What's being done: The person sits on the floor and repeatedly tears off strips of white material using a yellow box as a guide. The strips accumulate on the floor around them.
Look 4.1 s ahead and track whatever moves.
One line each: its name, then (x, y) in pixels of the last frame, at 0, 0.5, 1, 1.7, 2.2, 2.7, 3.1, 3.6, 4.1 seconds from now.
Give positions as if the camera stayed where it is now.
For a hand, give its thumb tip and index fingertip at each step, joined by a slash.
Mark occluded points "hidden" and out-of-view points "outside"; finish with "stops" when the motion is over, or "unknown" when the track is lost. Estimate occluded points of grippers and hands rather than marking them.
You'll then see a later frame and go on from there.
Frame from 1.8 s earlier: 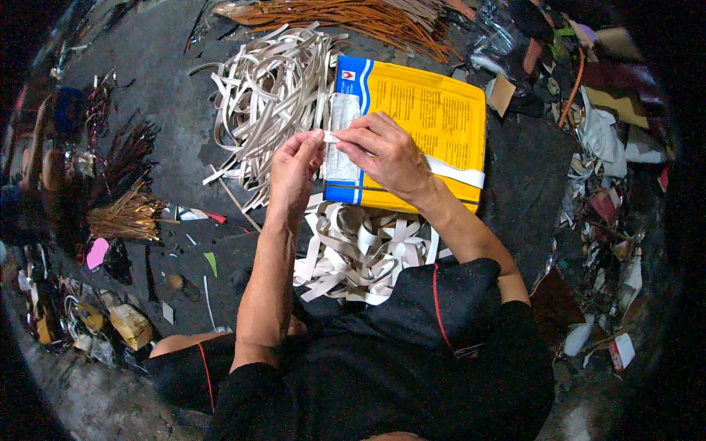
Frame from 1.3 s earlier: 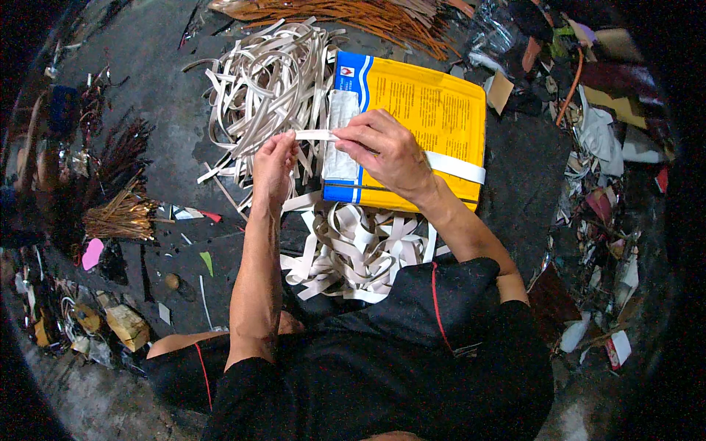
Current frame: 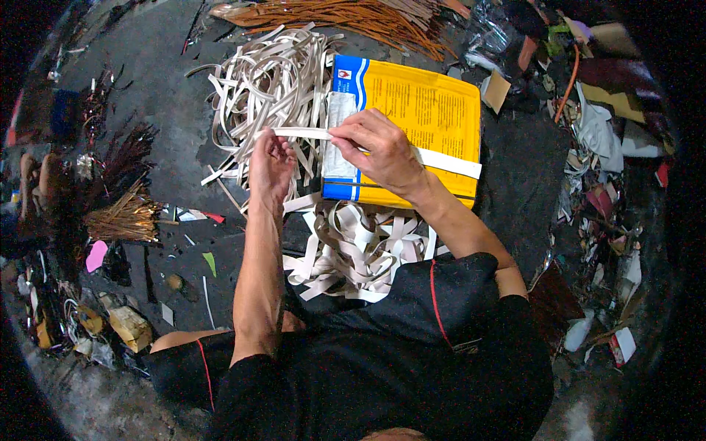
white strip: (364, 146) (369, 145) (368, 148) (327, 136) (313, 133) (309, 136) (291, 136) (274, 138) (265, 113)
left hand: (268, 129)/(279, 135) (317, 132)/(321, 145) (312, 128)/(316, 135) (304, 131)/(307, 140) (319, 130)/(322, 142) (297, 133)/(301, 141) (285, 134)/(287, 140) (273, 136)/(275, 146) (239, 65)/(246, 58)
right hand: (340, 144)/(337, 132) (342, 143)/(339, 132) (344, 143)/(340, 133) (342, 145)/(342, 135) (341, 145)/(339, 135) (342, 146)/(341, 136) (342, 144)/(340, 136) (342, 145)/(339, 136) (377, 180)/(366, 165)

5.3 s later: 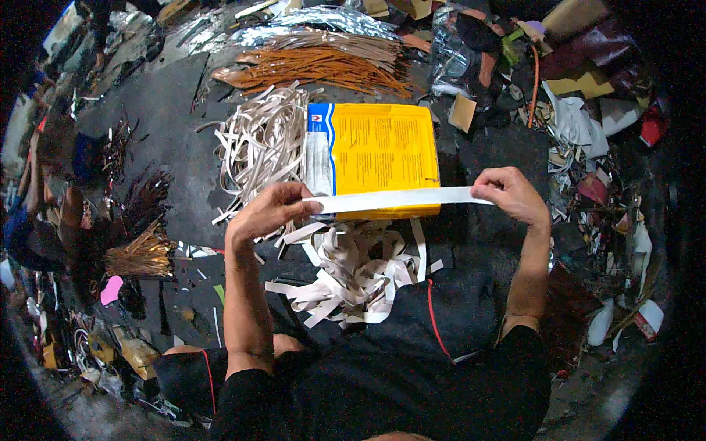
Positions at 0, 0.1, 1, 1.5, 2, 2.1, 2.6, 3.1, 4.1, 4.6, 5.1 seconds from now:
white strip: (397, 198) (395, 192) (405, 173) (397, 172) (396, 173) (395, 173) (387, 172) (390, 174) (313, 170) (308, 169) (298, 168)
left hand: (318, 207)/(312, 213) (310, 200)/(306, 201) (305, 167)/(305, 171) (302, 166)/(306, 169) (302, 167)/(307, 174) (299, 168)/(304, 174) (275, 171)/(289, 172) (294, 171)/(298, 177) (286, 173)/(290, 180) (301, 167)/(308, 179) (283, 165)/(296, 172)
right hand: (476, 191)/(478, 193) (483, 185)/(486, 188) (326, 166)/(320, 160) (319, 175)/(318, 164) stops

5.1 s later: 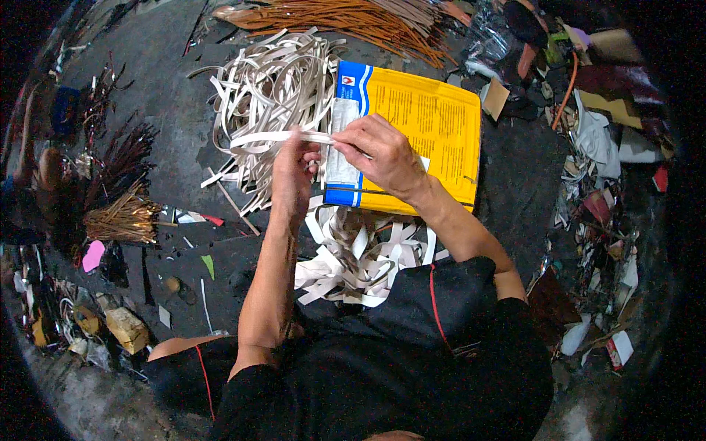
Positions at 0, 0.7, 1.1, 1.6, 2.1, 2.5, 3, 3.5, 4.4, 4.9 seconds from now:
white strip: (316, 137) (310, 143) (296, 140) (282, 139) (284, 139) (274, 140) (269, 144) (240, 31) (356, 77) hidden
left hand: (295, 131)/(310, 140) (304, 140)/(308, 149) (310, 132)/(315, 145) (330, 132)/(336, 143) (322, 133)/(327, 145) (314, 136)/(317, 150) (291, 137)/(295, 146) (249, 47)/(261, 34) (393, 141)/(393, 150) (405, 236)/(386, 241)
right hand: (342, 149)/(343, 138) (348, 152)/(346, 144) (352, 141)/(353, 137) (353, 147)/(355, 139) (349, 143)/(350, 138) (347, 146)/(350, 139) (349, 158)/(345, 145) (353, 150)/(359, 121) (377, 244)/(383, 238) (421, 237)/(412, 226)

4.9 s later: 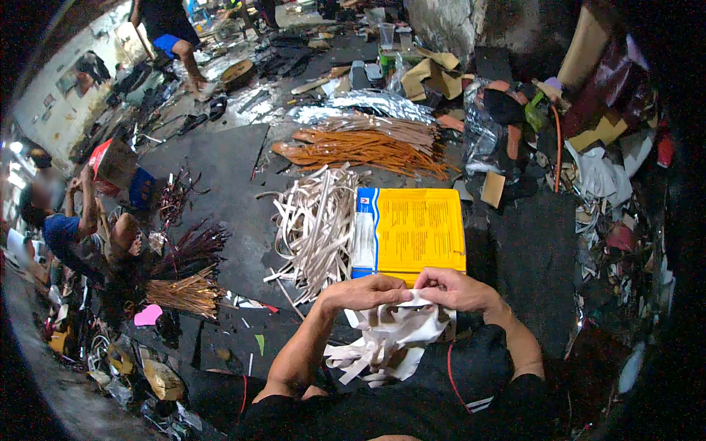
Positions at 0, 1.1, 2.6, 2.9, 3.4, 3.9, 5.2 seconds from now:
white strip: (415, 300) (381, 259) (419, 274) (423, 287) (424, 264) (408, 249) (430, 251)
left hand: (408, 297)/(399, 307) (361, 182)/(369, 193) (430, 296)/(425, 298) (412, 298)/(411, 293) (359, 273)/(358, 275) (357, 238)/(354, 239) (350, 240)/(354, 244)
right hand: (421, 298)/(415, 293) (419, 256)/(415, 233) (419, 287)/(422, 249) (430, 290)/(433, 240) (487, 250)/(490, 252) (430, 235)/(432, 228) (364, 248)/(366, 239)

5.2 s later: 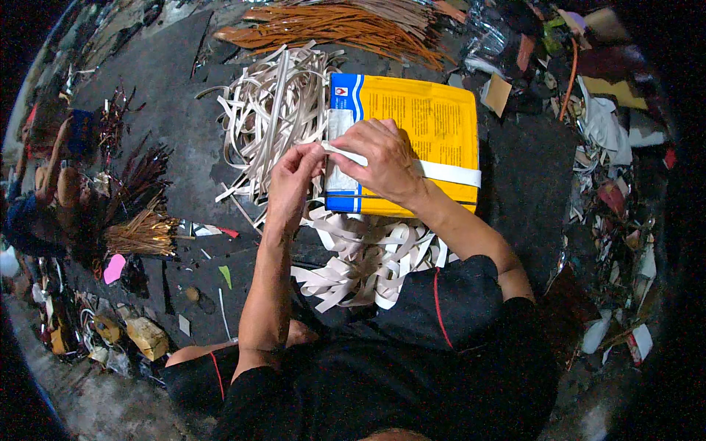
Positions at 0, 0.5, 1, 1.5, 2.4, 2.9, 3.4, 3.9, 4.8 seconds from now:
white strip: (432, 170) (434, 172) (433, 170) (426, 167) (371, 162) (365, 160) (326, 150) (327, 151) (308, 148)
left hand: (317, 148)/(323, 152) (321, 146)/(326, 153) (311, 146)/(317, 151) (294, 153)/(313, 147) (282, 145)/(288, 149) (314, 147)/(317, 157) (292, 146)/(295, 152) (318, 148)/(320, 162) (321, 144)/(324, 161)

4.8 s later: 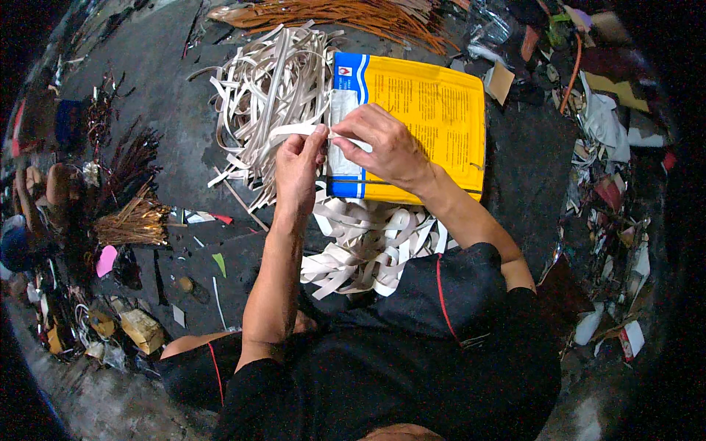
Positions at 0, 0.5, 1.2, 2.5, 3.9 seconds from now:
white strip: (309, 130) (320, 132) (315, 134) (288, 130) (263, 59)
left hand: (322, 126)/(325, 144) (311, 128)/(314, 137) (305, 130)/(307, 138) (331, 129)/(329, 136) (255, 38)/(261, 24)
right hand: (343, 141)/(343, 132) (347, 143)/(352, 134) (354, 145)/(353, 137) (345, 141)/(350, 135) (360, 136)/(362, 112)

